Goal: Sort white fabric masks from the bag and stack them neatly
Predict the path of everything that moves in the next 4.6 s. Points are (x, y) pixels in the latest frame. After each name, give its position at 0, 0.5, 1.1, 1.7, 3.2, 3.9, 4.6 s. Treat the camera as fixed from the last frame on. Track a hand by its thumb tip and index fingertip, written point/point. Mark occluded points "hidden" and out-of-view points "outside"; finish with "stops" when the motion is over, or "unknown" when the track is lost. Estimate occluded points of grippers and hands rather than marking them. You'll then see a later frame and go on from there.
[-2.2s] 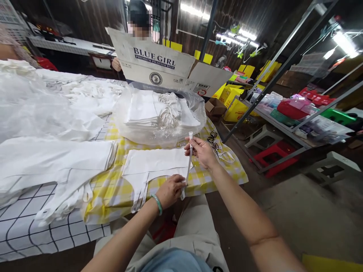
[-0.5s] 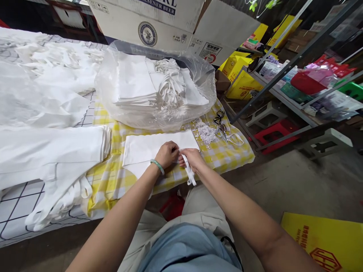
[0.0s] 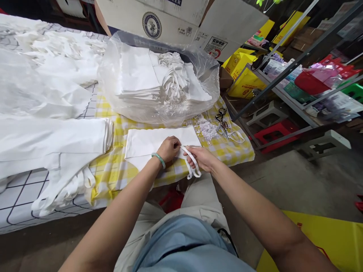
white fabric piece with straps: (154, 143) (156, 143) (166, 145) stops
white fabric piece with straps: (50, 141) (50, 141) (50, 141) (50, 141) (50, 141) (50, 144) (40, 146)
left hand: (177, 147)/(181, 148) (186, 145)/(187, 135) (146, 201)/(145, 195) (141, 208)/(144, 200) (185, 146)/(183, 136) outside outside
right hand: (186, 150)/(185, 155) (201, 181)/(199, 176) (157, 163)/(150, 154) (144, 157)/(136, 147) (201, 182)/(201, 172) (91, 131)/(98, 131) (63, 125)/(71, 124)

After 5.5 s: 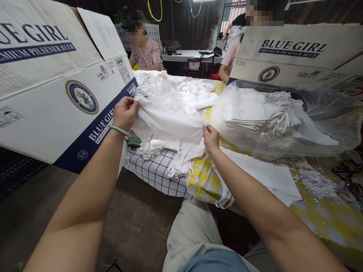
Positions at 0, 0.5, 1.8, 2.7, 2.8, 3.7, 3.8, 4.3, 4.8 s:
white fabric piece with straps: (169, 125) (182, 98) (256, 176) (259, 175) stops
left hand: (141, 100)/(136, 103) (97, 46)/(95, 48) (230, 155)/(225, 153) (239, 164)/(233, 152) (240, 167)/(236, 154) (177, 161)/(176, 165) (174, 161)/(173, 165) (158, 137)/(157, 135) (161, 124)/(160, 125)
right hand: (204, 124)/(202, 130) (320, 69)/(268, 81) (292, 179)/(292, 174) (275, 175)/(276, 166) (273, 175)/(275, 166) (188, 140)/(184, 141) (188, 140)/(185, 141) (202, 135)/(201, 133) (202, 138)/(205, 139)

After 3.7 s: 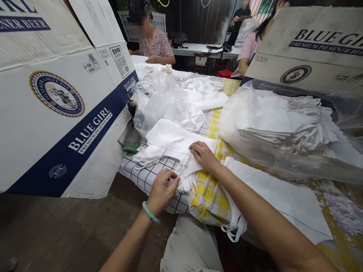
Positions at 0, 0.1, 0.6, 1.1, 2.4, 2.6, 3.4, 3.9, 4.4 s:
white fabric piece with straps: (177, 142) (178, 142) (180, 144) (183, 146) (182, 143) (181, 141) (183, 146) (176, 140) (266, 131)
left hand: (179, 176)/(178, 180) (176, 178)/(175, 182) (158, 144)/(157, 142) (162, 127)/(162, 128) (187, 179)/(188, 183) (186, 173)/(186, 168) (163, 128)/(160, 128) (150, 114)/(146, 116) unknown
right hand: (193, 149)/(188, 150) (193, 150)/(189, 150) (210, 144)/(209, 141) (209, 147)/(212, 148) (190, 158)/(190, 162) (190, 161)/(188, 162) (213, 144)/(215, 146) (214, 142)/(214, 141) unknown

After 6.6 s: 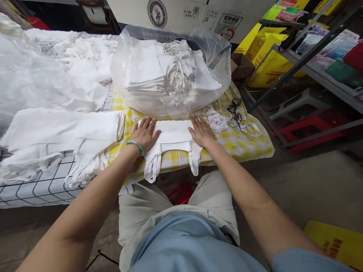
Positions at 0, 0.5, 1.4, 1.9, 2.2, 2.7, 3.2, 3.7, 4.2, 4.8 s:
white fabric piece with straps: (65, 129) (65, 129) (61, 129) (38, 128) outside hidden (171, 155) (172, 137) stops
right hand: (188, 127)/(191, 118) (158, 129)/(157, 125) (102, 116)/(102, 115) (93, 109)/(98, 111) (61, 85)/(77, 89) (213, 64)/(221, 59) (216, 129)/(217, 128) (203, 125)/(204, 119) (201, 123)/(200, 114) (188, 128)/(190, 120)

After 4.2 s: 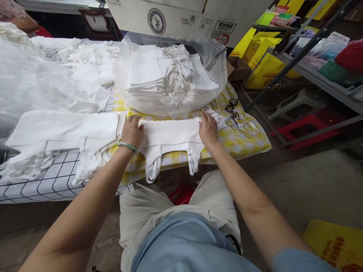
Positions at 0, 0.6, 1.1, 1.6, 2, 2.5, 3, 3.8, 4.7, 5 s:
white fabric piece with straps: (65, 129) (65, 129) (74, 126) (76, 128) (70, 130) (68, 128) (52, 125) (29, 135) (173, 135) (172, 135)
left hand: (145, 126)/(144, 118) (149, 130)/(147, 119) (22, 127)/(12, 125) (22, 120)/(18, 121) (10, 114)/(20, 120) (26, 121)/(20, 115) outside unknown
right hand: (201, 123)/(200, 113) (188, 128)/(190, 120) (106, 118)/(113, 119) (107, 120)/(112, 115) (102, 117)/(107, 120) (99, 122)/(100, 124) (93, 111)/(99, 115) (182, 62)/(177, 65) (202, 125)/(203, 122) (203, 124)/(203, 121)

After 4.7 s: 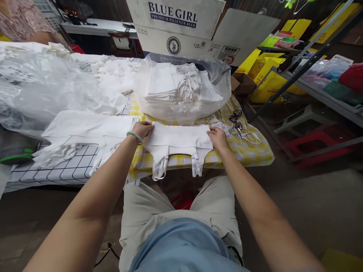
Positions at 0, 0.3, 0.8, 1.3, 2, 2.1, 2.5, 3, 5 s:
white fabric piece with straps: (90, 128) (90, 128) (90, 128) (90, 128) (90, 128) (90, 128) (90, 128) (92, 127) (75, 112)
left hand: (155, 127)/(152, 126) (156, 127)/(153, 126) (153, 125)/(152, 124) (168, 133)/(165, 124) (148, 137)/(147, 135) (150, 138)/(150, 135) (65, 124)/(63, 121) (52, 121)/(53, 121) unknown
right hand: (206, 131)/(208, 129) (207, 130)/(208, 128) (207, 132)/(206, 126) (195, 133)/(199, 126) (205, 135)/(208, 131) (204, 135)/(206, 130) (136, 125)/(136, 125) (122, 122)/(126, 123) (99, 122)/(91, 102)

